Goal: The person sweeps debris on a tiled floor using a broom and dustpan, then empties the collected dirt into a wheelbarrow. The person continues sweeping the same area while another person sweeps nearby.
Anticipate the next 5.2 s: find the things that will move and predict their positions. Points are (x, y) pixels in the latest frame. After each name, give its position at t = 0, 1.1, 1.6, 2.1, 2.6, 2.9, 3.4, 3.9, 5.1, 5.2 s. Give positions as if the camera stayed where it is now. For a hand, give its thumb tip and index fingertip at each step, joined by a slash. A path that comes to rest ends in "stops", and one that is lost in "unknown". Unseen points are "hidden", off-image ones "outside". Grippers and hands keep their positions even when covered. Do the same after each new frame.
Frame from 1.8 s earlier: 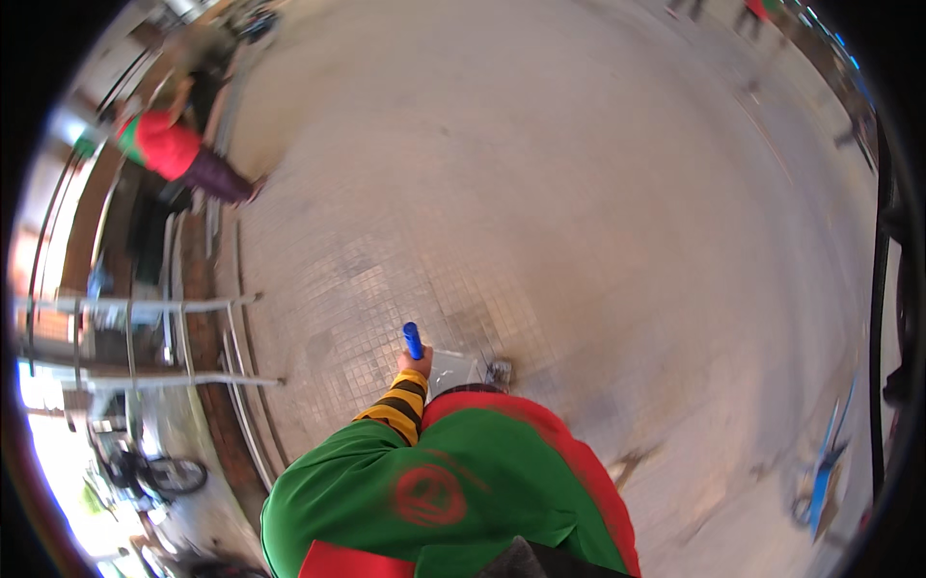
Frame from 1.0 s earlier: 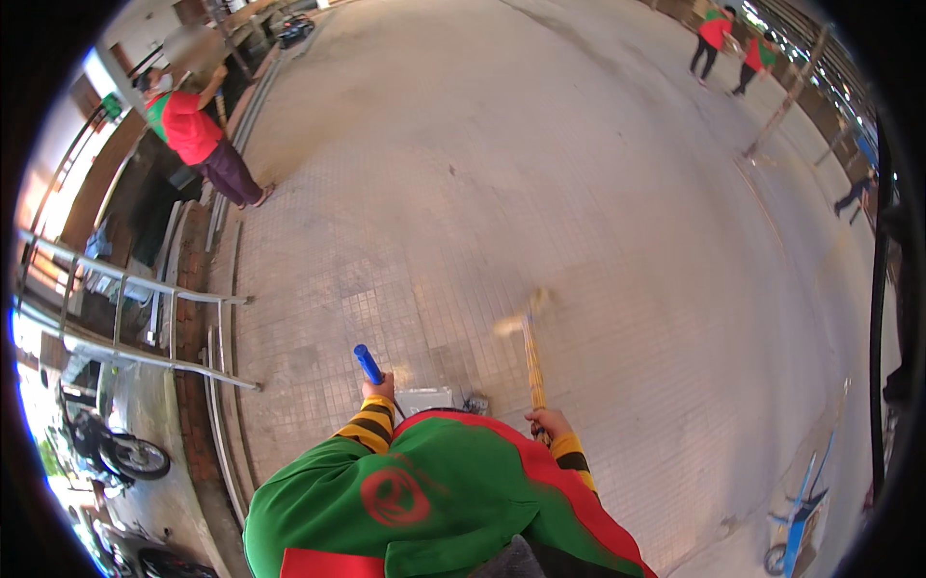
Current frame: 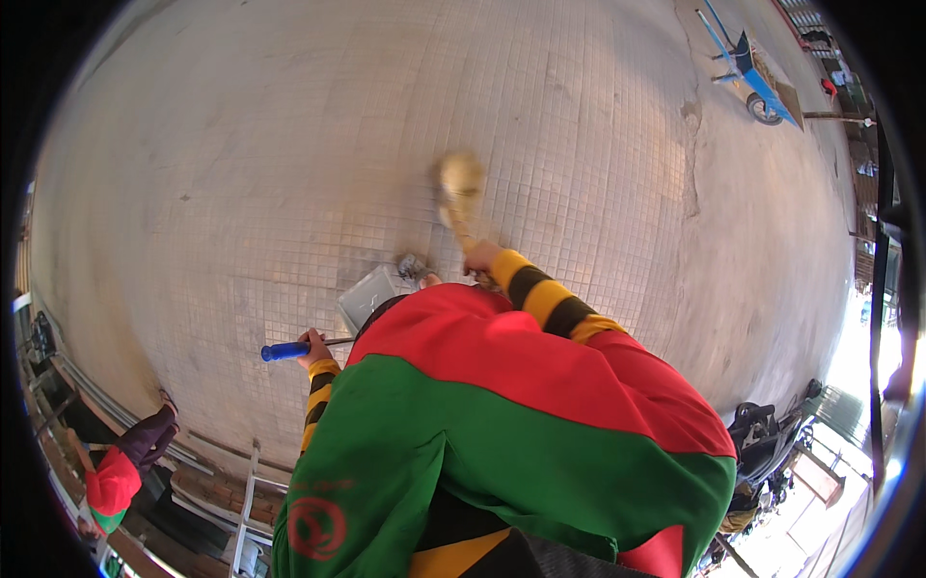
straw broom: (462, 210) (551, 286) (365, 224) (584, 233) (557, 159) (440, 124) (522, 121) (625, 156) (586, 64) (598, 70)
metal dustpan with long blue-grip handle: (368, 301) (362, 301) (365, 296) (363, 284) (390, 255) (408, 230) (384, 200) (370, 212) (390, 100) (390, 99)
left hand: (312, 328)/(313, 330) (315, 313)/(314, 314) (310, 310)/(310, 312) (321, 303)/(320, 306) (319, 274)/(319, 278) (327, 268)/(329, 272) (347, 218)/(345, 222) (349, 188)/(348, 194) (334, 114)/(333, 120) (333, 114)/(333, 121)
right hand: (466, 273)/(473, 269) (536, 311)/(542, 313) (448, 296)/(445, 276) (570, 321)/(575, 316) (547, 225)/(552, 228) (484, 188)/(487, 187) (599, 215)/(593, 200) (597, 189)/(599, 189) (622, 120)/(623, 121) (619, 117)/(621, 118)

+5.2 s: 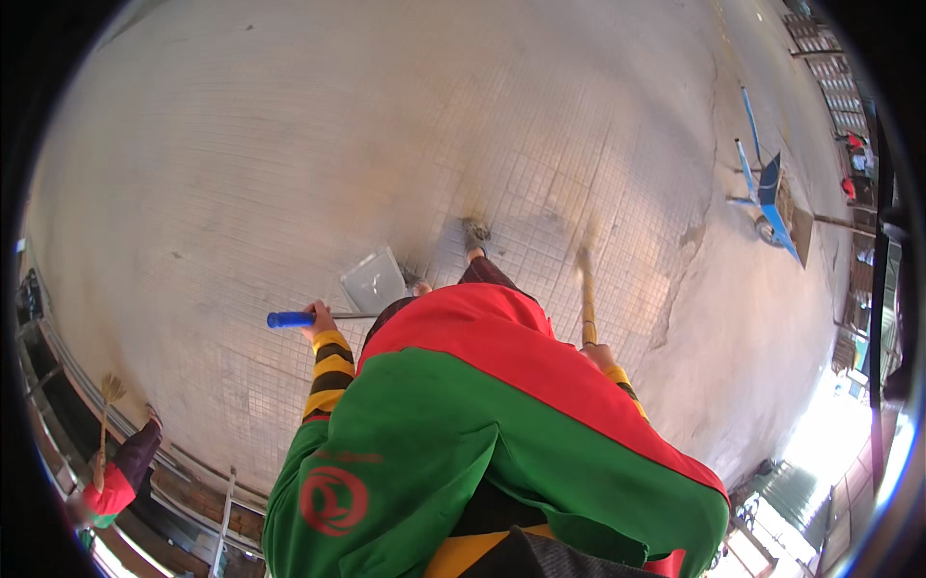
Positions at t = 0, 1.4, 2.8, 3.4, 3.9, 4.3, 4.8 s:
straw broom: (587, 285) (511, 169) (431, 153) (655, 205) (526, 98) (420, 83) outside
metal dustpan with long blue-grip handle: (373, 283) (362, 309) (385, 330) (397, 206) (386, 188) (398, 176) (401, 139)
left hand: (318, 301)/(318, 302) (336, 326)/(335, 329) (353, 320)/(355, 323) (329, 229)/(328, 231) (311, 216)/(309, 219) (321, 196)/(319, 198) (334, 177)/(330, 180)
right hand: (583, 353)/(586, 350) (574, 259)/(572, 249) (559, 199)/(549, 184) (629, 223)/(633, 226) (525, 177)/(529, 177) (517, 151)/(509, 148) (647, 86)/(639, 86)

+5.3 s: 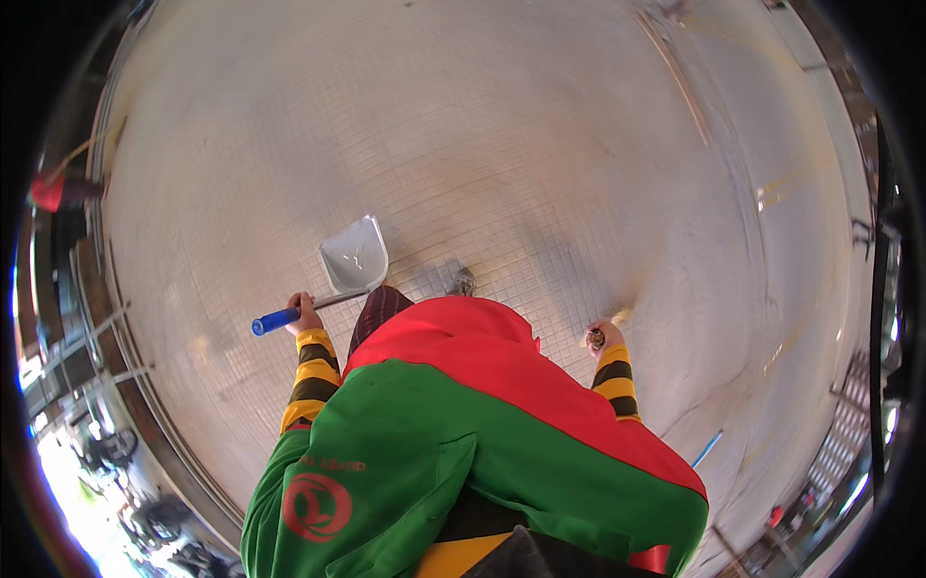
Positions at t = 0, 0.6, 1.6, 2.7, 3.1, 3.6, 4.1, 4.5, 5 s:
straw broom: (613, 322) (406, 211) (260, 138) (210, 188) (196, 147) (232, 208) (223, 121) (176, 129) (161, 303)
metal dustpan with long blue-grip handle: (353, 259) (339, 330) (295, 315) (326, 325) (339, 403) (285, 321) (276, 326) (262, 318) (244, 327)
left hand: (300, 302)/(299, 300) (307, 345)/(308, 346) (272, 351)/(274, 353) (320, 370)/(326, 374) (330, 372)/(334, 376) (271, 378)/(277, 385) (268, 369)/(272, 375) (267, 355)/(269, 363) (244, 377)/(247, 382)
right hand: (585, 332)/(590, 334) (437, 250)/(440, 248) (278, 162)/(283, 161) (254, 144)/(254, 141) (236, 122)/(237, 122) (260, 140)/(264, 146) (259, 85)/(261, 83) (203, 113)/(209, 111) (179, 227)/(180, 231)

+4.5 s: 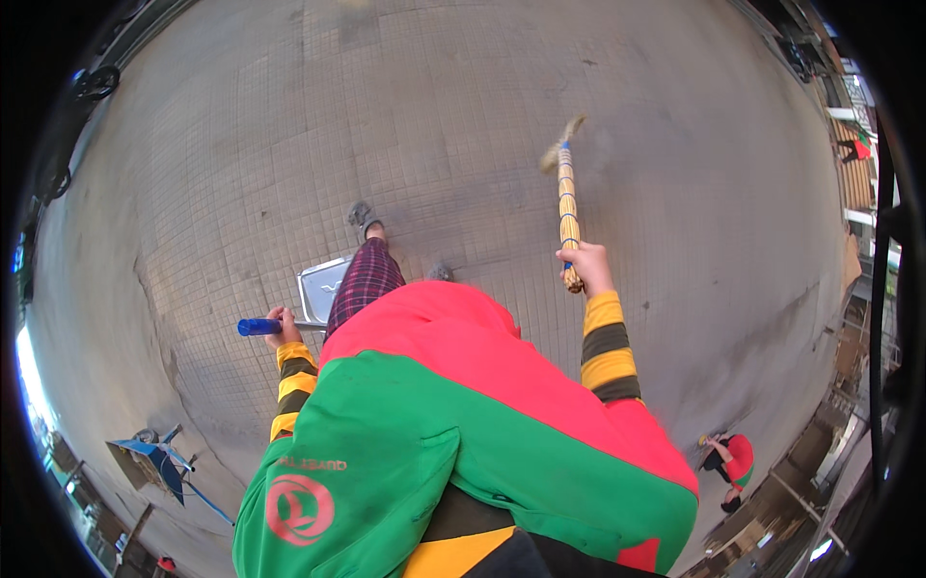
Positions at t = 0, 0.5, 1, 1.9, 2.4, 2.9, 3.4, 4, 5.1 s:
straw broom: (567, 195) (343, 156) (447, 112) (357, 70) (470, 66) (511, 75) (412, 99) (556, 107) (593, 127)
metal dustpan with long blue-grip handle: (321, 290) (317, 263) (295, 217) (329, 170) (329, 170) (318, 156) (323, 158) (314, 182) (309, 165)
left hand: (286, 309)/(281, 307) (270, 268)/(268, 267) (245, 242)/(243, 243) (280, 186)/(277, 187) (282, 182)/(280, 184) (282, 171)/(280, 172) (284, 164)/(281, 164) (285, 183)/(282, 182) (292, 173)/(288, 174)
right hand: (560, 254)/(564, 253) (418, 209)/(422, 195) (497, 179)/(509, 174) (439, 96)/(440, 95) (514, 118)/(524, 130) (519, 143)/(529, 153) (452, 147)/(459, 149) (530, 139)/(539, 149) (573, 154)/(580, 159)

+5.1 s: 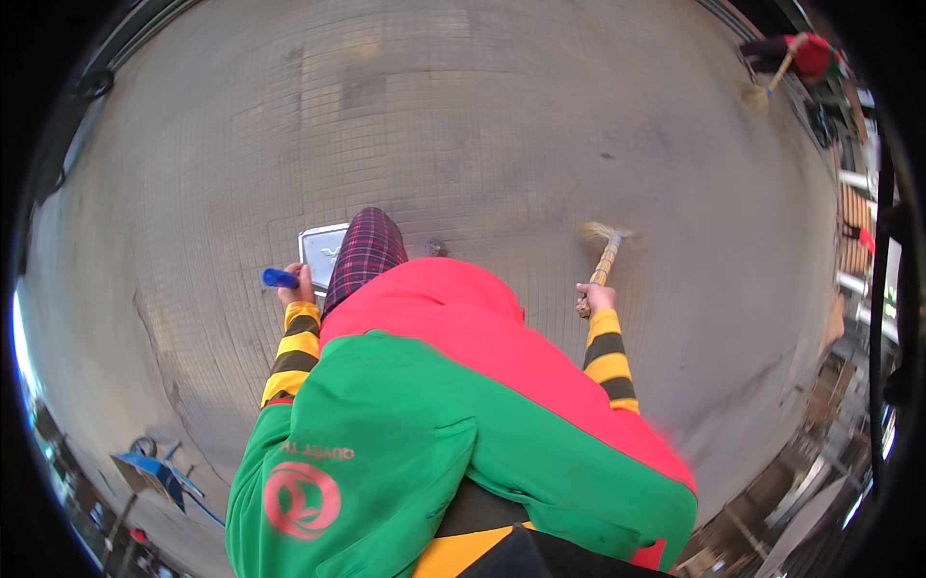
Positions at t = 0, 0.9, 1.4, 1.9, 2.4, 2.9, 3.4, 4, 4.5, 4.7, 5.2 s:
straw broom: (606, 259) (366, 88) (569, 125) (437, 48) (444, 51) (625, 123) (503, 70) (415, 54) (652, 195) (678, 245) (521, 251)
metal dustpan with long blue-grip handle: (321, 257) (274, 207) (292, 146) (313, 133) (314, 103) (302, 97) (304, 123) (310, 125) (379, 81) (462, 48) (616, 62)
left hand: (305, 266)/(300, 265) (243, 216)/(241, 218) (252, 152)/(251, 154) (248, 139)/(245, 140) (240, 116)/(237, 117) (250, 106)/(244, 105) (250, 124)/(246, 125) (232, 138)/(229, 137) (344, 35)/(342, 30) (425, 2)/outside (632, 51)/(632, 50)
right hand: (581, 286)/(586, 289) (416, 136)/(423, 139) (555, 154)/(564, 166) (496, 116)/(498, 128) (487, 106)/(504, 114) (625, 162)/(632, 177) (505, 135)/(514, 148) (430, 99)/(434, 104) (623, 241)/(622, 249) (632, 258)/(630, 268) (401, 245)/(386, 254)

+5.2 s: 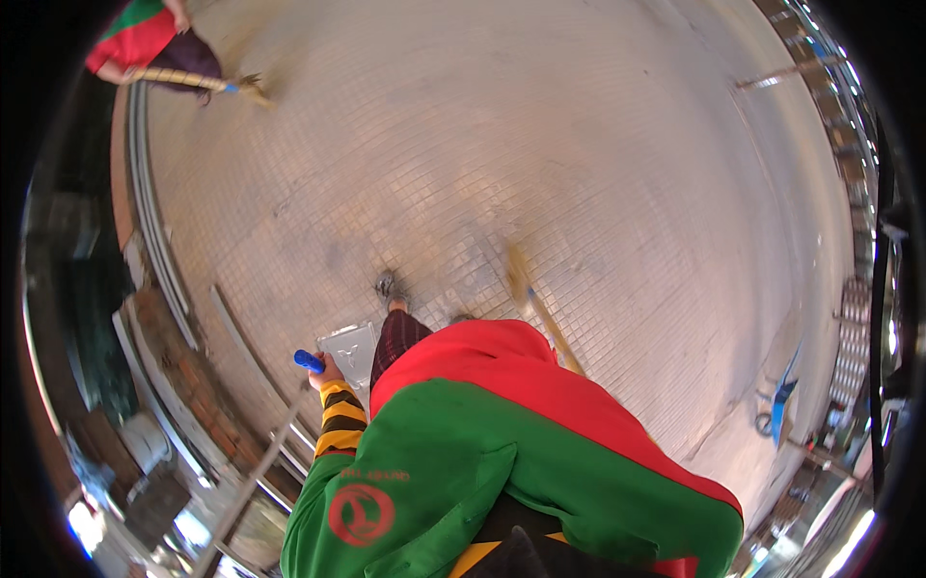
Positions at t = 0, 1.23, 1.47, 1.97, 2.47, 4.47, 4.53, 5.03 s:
straw broom: (541, 309) (506, 245) (534, 363) (467, 265) (487, 214) (636, 276) (635, 268) (569, 97)
metal dustpan with long blue-grip handle: (349, 355) (341, 294) (342, 288) (341, 279) (346, 259) (482, 144) (482, 141) (477, 125)
left hand: (327, 354)/(324, 354) (312, 275)/(310, 273) (318, 278)/(316, 276) (310, 268)/(307, 264) (307, 251)/(304, 247) (457, 116)/(454, 113) (453, 111)/(451, 108) (433, 95)/(429, 96)
right hand: (590, 402)/(596, 403) (481, 338)/(491, 345) (496, 410)/(502, 416) (447, 308)/(451, 313) (478, 325)/(489, 319) (616, 282)/(615, 285) (615, 271)/(615, 274) (562, 121)/(563, 129)

